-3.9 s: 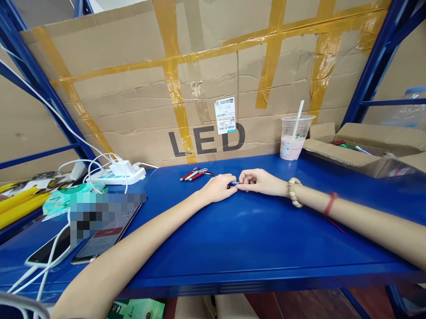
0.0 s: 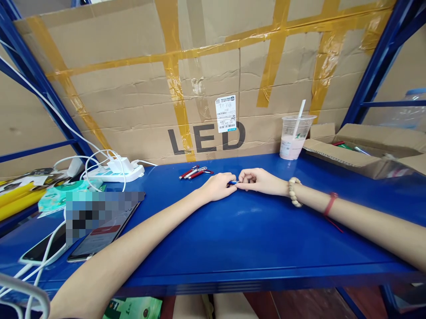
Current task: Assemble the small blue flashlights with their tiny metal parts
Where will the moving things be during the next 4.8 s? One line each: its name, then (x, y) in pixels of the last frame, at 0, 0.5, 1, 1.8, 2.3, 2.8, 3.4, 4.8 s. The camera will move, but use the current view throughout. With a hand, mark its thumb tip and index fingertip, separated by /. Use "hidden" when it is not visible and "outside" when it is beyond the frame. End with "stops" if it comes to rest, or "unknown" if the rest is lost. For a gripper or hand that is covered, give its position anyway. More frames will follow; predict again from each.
left hand: (235, 186)/(232, 188) (235, 185)/(233, 188) (240, 181)/(235, 184) (239, 180)/(239, 181) (240, 181)/(239, 183) stops
right hand: (237, 187)/(242, 185) (237, 186)/(241, 185) (239, 175)/(243, 181) stops

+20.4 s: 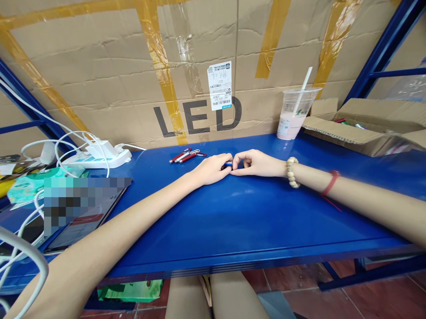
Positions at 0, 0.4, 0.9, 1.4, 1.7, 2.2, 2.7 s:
left hand: (231, 168)/(231, 169) (231, 168)/(231, 169) (231, 167)/(232, 168) (232, 158)/(232, 159) (232, 157)/(232, 155) (234, 159)/(234, 159) (234, 159)/(232, 161)
right hand: (233, 174)/(234, 171) (232, 174)/(234, 171) (233, 173)/(233, 170) (232, 171)/(234, 169) (232, 165)/(234, 166) (235, 153)/(236, 154) (235, 153)/(235, 154)

